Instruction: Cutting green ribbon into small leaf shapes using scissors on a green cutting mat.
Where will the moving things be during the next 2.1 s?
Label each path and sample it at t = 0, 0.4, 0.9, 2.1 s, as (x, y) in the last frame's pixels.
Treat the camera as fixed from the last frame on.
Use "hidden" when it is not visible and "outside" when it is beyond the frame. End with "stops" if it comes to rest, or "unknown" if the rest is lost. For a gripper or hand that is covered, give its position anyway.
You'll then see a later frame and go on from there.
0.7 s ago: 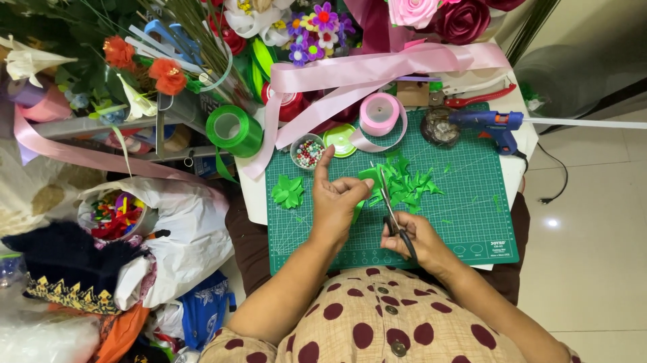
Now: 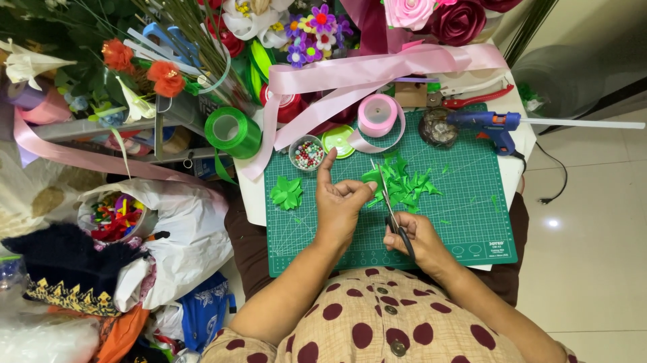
small piece of green ribbon: (369, 183) (367, 183) (361, 200) (369, 198)

